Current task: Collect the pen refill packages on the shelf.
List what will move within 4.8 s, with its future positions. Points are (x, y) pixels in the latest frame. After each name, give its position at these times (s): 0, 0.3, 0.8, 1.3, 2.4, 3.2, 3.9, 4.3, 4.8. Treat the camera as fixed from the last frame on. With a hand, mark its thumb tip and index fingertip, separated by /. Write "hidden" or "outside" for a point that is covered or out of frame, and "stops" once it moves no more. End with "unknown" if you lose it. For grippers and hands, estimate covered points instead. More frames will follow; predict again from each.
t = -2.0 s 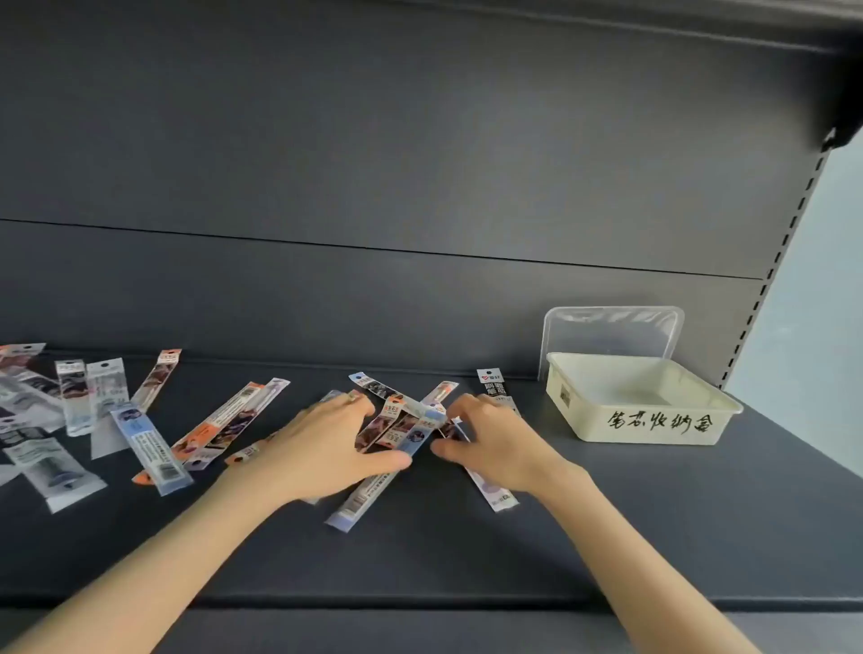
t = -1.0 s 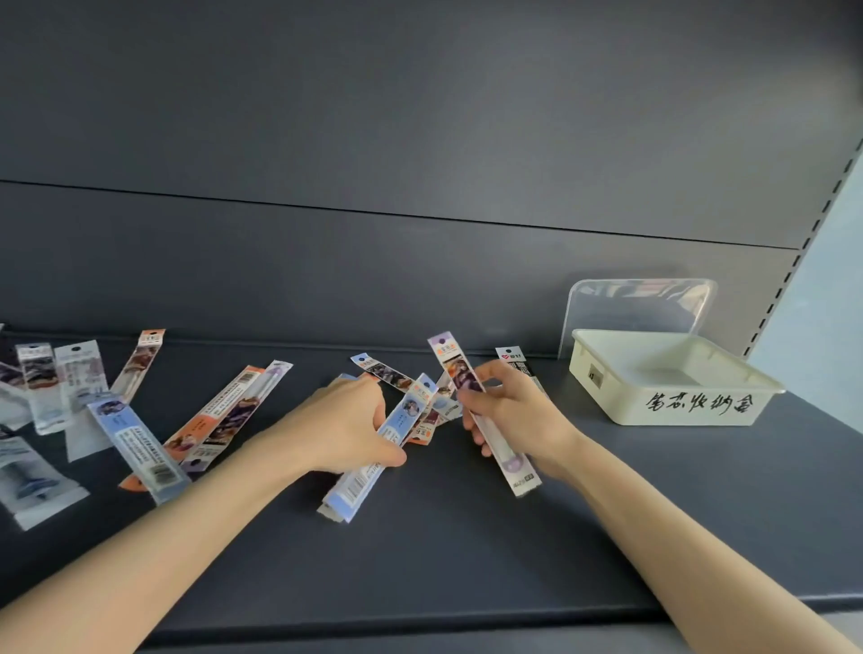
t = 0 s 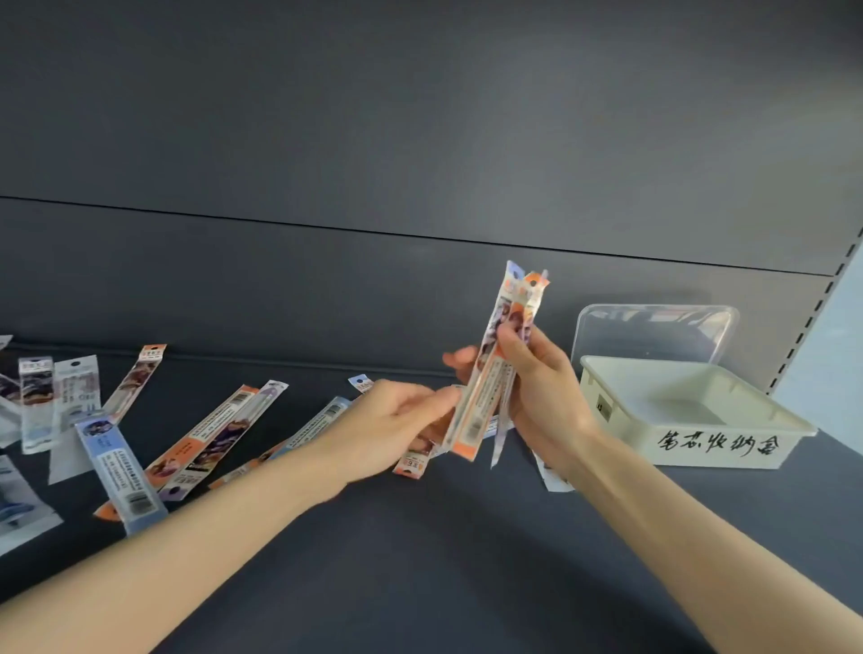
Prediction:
bunch of pen refill packages: (499, 364) (512, 378) (501, 393) (504, 366) (513, 374) (610, 375) (612, 414) (596, 388) (405, 384)
orange pen refill package: (423, 442) (436, 429) (414, 446) (404, 419) (501, 340) hidden hidden hidden hidden
blue pen refill package: (364, 384) (403, 406) (422, 417) (416, 384) (422, 338) (601, 362) hidden hidden hidden
blue pen refill package: hidden (459, 426) (459, 426) (459, 426) (459, 426) (477, 434) (499, 507) (555, 527) (314, 422)
black-label pen refill package: (550, 469) (550, 469) (550, 469) (550, 469) (550, 469) (550, 469) (652, 472) (762, 474) (360, 413)
left hand: (456, 390)/(469, 420) (451, 416)/(441, 410) (438, 442)/(418, 393) (424, 408)/(434, 393) (415, 359)/(435, 359) (540, 427)/(492, 407) (511, 466)/(505, 449) (537, 446)/(527, 425) (316, 359)/(320, 345)
right hand: (499, 325)/(481, 336) (481, 354)/(492, 371) (466, 385)/(476, 398) (465, 369)/(465, 349) (471, 357)/(501, 381) (571, 364)/(588, 392) (568, 410)/(576, 428) (539, 384)/(542, 396) (346, 374)/(376, 393)

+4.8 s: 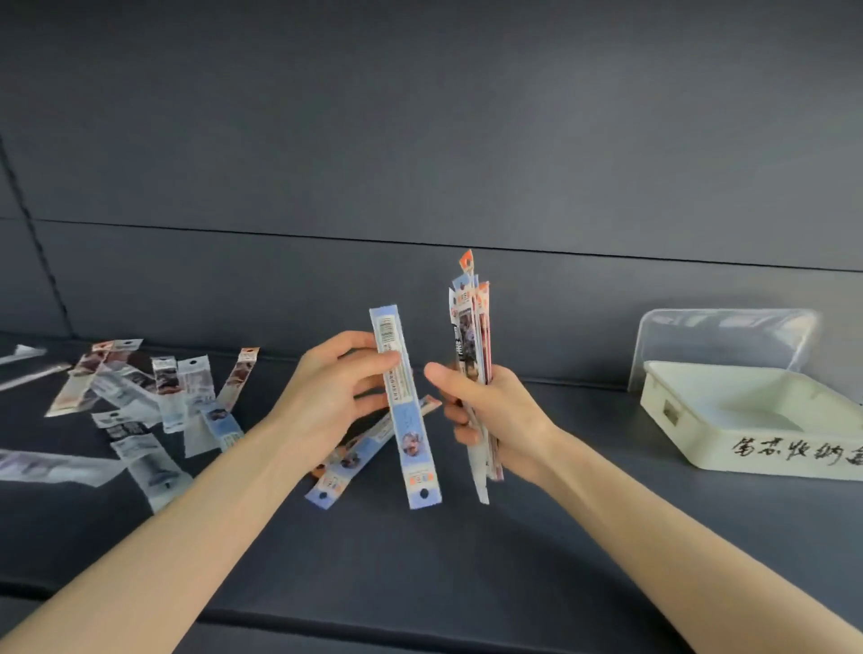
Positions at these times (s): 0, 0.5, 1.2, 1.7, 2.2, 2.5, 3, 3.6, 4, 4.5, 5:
bunch of pen refill packages: (476, 380) (450, 355) (459, 361) (441, 350) (425, 366) (445, 357) (379, 373) (388, 369) (404, 364) (406, 364) (396, 381)
blue pen refill package: (405, 407) (344, 309) hidden hidden hidden hidden hidden hidden hidden hidden hidden
blue pen refill package: (357, 456) (357, 456) (366, 449) (346, 385) (283, 301) (357, 354) (365, 372) (382, 371) (409, 385) (402, 374) hidden
orange pen refill package: (374, 437) (374, 437) (377, 443) (380, 396) (389, 349) (432, 329) (357, 351) (362, 364) (380, 357) hidden hidden
purple pen refill package: (314, 429) (314, 429) (314, 429) (314, 429) (314, 429) (314, 429) (314, 429) (314, 429) (314, 429) (309, 432) (335, 425)
orange pen refill package: (282, 436) (282, 436) (282, 436) (282, 436) (282, 436) (282, 436) (282, 436) (282, 436) (282, 436) (277, 452) (320, 432)
left hand: (397, 357)/(399, 345) (329, 319)/(313, 316) (384, 451)/(371, 430) (363, 387)/(360, 400) (280, 309)/(297, 313) (338, 359)/(349, 358) (338, 332)/(346, 327) (404, 326)/(412, 326) (383, 325)/(404, 312) (330, 437)/(330, 391) (362, 425)/(372, 390)
right hand: (423, 370)/(450, 387) (410, 333)/(416, 352) (425, 339)/(435, 361) (399, 359)/(402, 353) (388, 369)/(387, 371) (401, 348)/(421, 360) (348, 396)/(361, 390) (364, 399)/(363, 373) (372, 375)/(368, 371) (360, 386)/(375, 393) (375, 424)/(392, 410)

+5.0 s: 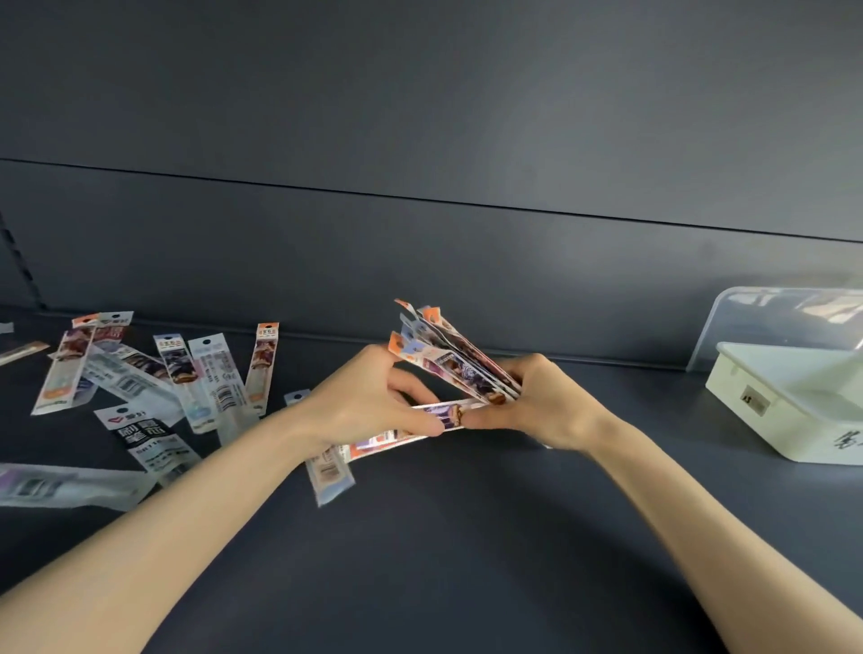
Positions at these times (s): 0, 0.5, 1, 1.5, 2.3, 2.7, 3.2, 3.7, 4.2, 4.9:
bunch of pen refill packages: (472, 371) (492, 359) (507, 352) (467, 353) (311, 313) (297, 306) (270, 303) (268, 297) (258, 307) (282, 305)
purple pen refill package: (411, 426) (447, 376) (481, 349) hidden hidden hidden hidden hidden hidden hidden
orange pen refill package: (402, 437) (405, 348) (406, 361) (436, 362) hidden hidden hidden hidden hidden hidden
blue pen refill package: (320, 450) (320, 450) (320, 450) (320, 450) (197, 401) (190, 299) hidden hidden hidden hidden
red-label pen refill package: (225, 390) (225, 390) (225, 390) (225, 390) (225, 390) (225, 390) (245, 383) (222, 321) (209, 334) (261, 303)
left hand: (445, 425)/(454, 384) (425, 334)/(437, 330) (414, 340)/(424, 336) (374, 345)/(374, 335) (275, 343)/(270, 343) (233, 319)/(248, 295) (217, 328)/(223, 322) (215, 255)/(228, 268) (219, 261)/(223, 269) (314, 263)/(319, 242)
right hand: (453, 421)/(466, 403) (447, 387)/(441, 379) (461, 358)/(462, 370) (420, 378)/(409, 374) (262, 338)/(283, 348) (262, 321)/(268, 328) (223, 342)/(243, 348) (212, 330)/(232, 330) (202, 359)/(217, 346) (247, 331)/(258, 303)

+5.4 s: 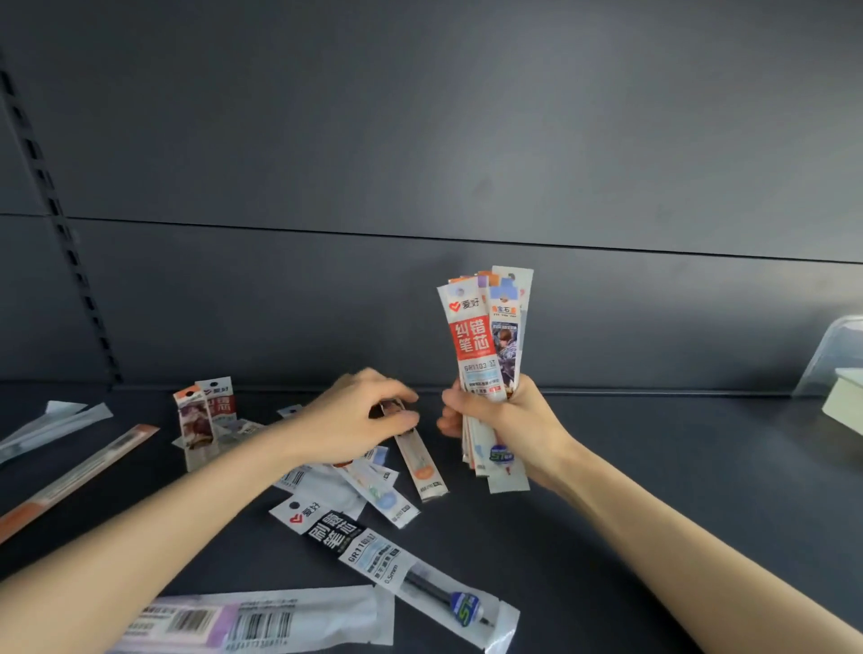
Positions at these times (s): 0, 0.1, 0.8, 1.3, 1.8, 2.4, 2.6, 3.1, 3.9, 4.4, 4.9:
bunch of pen refill packages: (491, 380) (492, 379) (479, 380) (480, 376) (463, 393) (504, 393) (542, 402) (589, 499) (640, 486) (605, 386) (604, 398)
red-label pen refill package: (483, 384) (483, 385) (470, 383) (475, 379) (455, 398) (496, 397) (540, 410) (601, 531) (654, 508) (612, 398) (609, 406)
orange pen refill package: (414, 448) (407, 440) (377, 377) (416, 395) hidden hidden hidden hidden hidden hidden hidden
blue pen refill package: (361, 476) (361, 476) (322, 491) (331, 478) (347, 417) (428, 433) (484, 462) hidden hidden hidden hidden
black-label pen refill package: (392, 566) (392, 566) (392, 566) (392, 566) (392, 566) (392, 566) (392, 566) (404, 568) (419, 460) (507, 414) (514, 380)
black-label pen refill package: (256, 622) (256, 622) (256, 622) (256, 622) (256, 622) (256, 622) (256, 622) (306, 624) (365, 511) (455, 483) (407, 485)
left hand: (418, 415)/(423, 396) (418, 434)/(422, 421) (416, 362)/(413, 355) (386, 386)/(395, 387) (375, 406)/(366, 410) (450, 447)/(448, 440) (478, 498)/(456, 501) (396, 616)/(414, 532) (440, 461)/(427, 461) (514, 381)/(511, 377) (477, 399)/(468, 398)
right hand: (442, 397)/(448, 397) (444, 390)/(456, 401) (424, 394)/(432, 392) (429, 383)/(421, 371) (409, 405)/(432, 417) (443, 399)/(440, 387) (478, 404)/(472, 402) (513, 532)/(541, 543) (550, 483)/(600, 529) (531, 388)/(530, 384) (542, 382)/(544, 380)

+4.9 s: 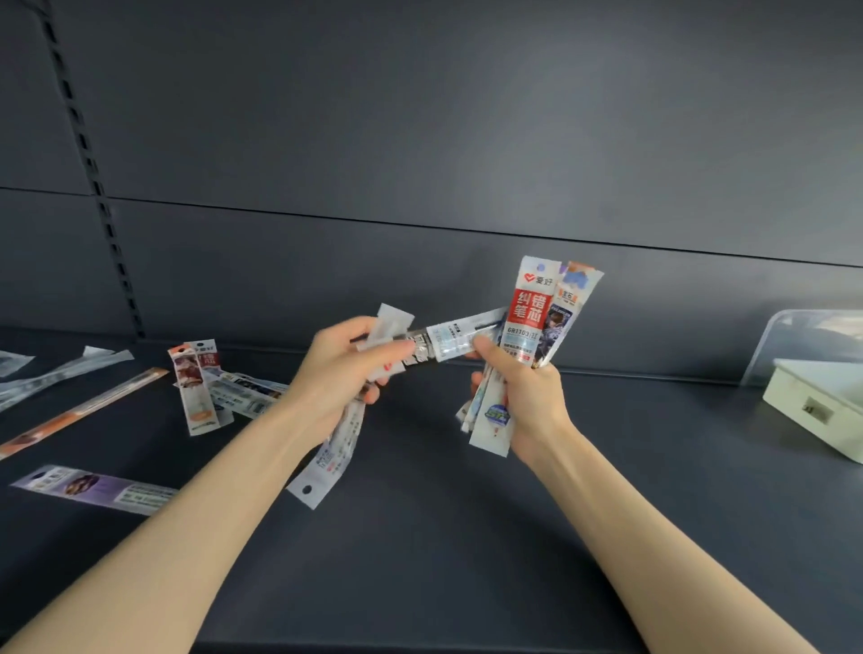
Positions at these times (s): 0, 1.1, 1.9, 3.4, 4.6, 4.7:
bunch of pen refill packages: (522, 355) (474, 379) (440, 385) (423, 397) (391, 363) (365, 356)
red-label pen refill package: (515, 356) (467, 385) (434, 376) hidden hidden hidden
black-label pen refill package: (452, 338) (399, 398) (411, 394) (397, 417) (368, 362) (344, 354)
black-label pen refill package: (349, 407) (334, 367) (351, 362) (424, 393) (399, 362) (376, 355)
left hand: (414, 349)/(409, 349) (384, 322)/(374, 309) (401, 319)/(388, 298) (452, 356)/(442, 324) (424, 344)/(424, 332) (354, 329)/(366, 317)
right hand: (471, 339)/(476, 340) (420, 416)/(442, 404) (383, 410)/(386, 395) (388, 435)/(366, 403) (343, 407)/(334, 389) (322, 393)/(317, 379)

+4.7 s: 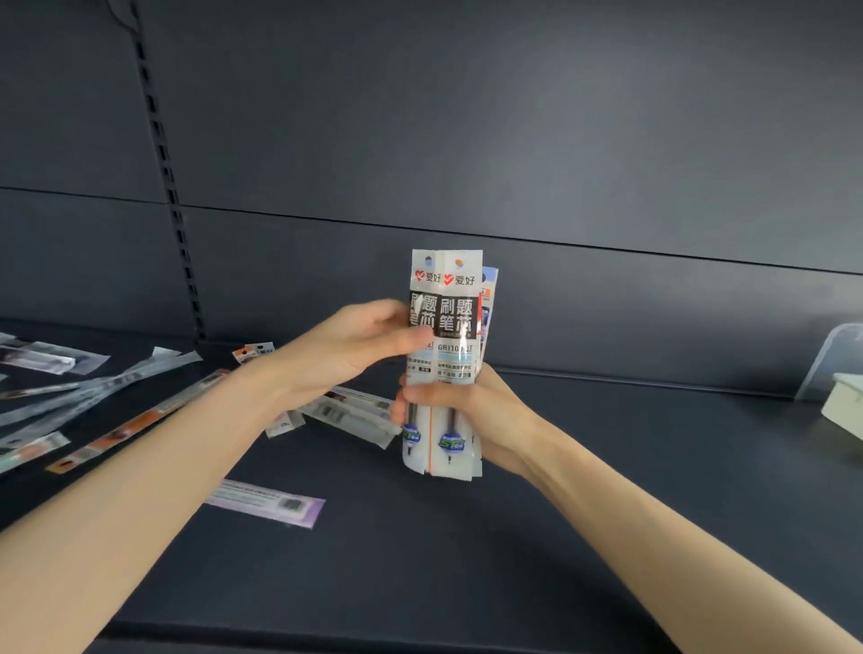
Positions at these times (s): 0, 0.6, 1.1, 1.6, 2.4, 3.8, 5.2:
bunch of pen refill packages: (446, 364) (311, 325) (322, 337) (319, 335) (302, 328) (335, 304) (308, 305)
orange pen refill package: (266, 390) (260, 395) (260, 389) (225, 351) (215, 326) (288, 272) (275, 286)
red-label pen refill package: (281, 384) (281, 384) (265, 392) (206, 367) (193, 349) (219, 305) (200, 290)
left hand: (443, 339)/(444, 326) (251, 396)/(288, 364) (260, 398)/(269, 376) (235, 353)/(245, 345) (230, 324)/(240, 292) (257, 331)/(258, 348) (221, 277)/(236, 289)
right hand: (404, 399)/(397, 386) (274, 352)/(289, 364) (279, 357)/(287, 345) (277, 359)/(282, 344) (257, 362)/(267, 349) (283, 311)/(299, 294) (260, 301)/(288, 314)

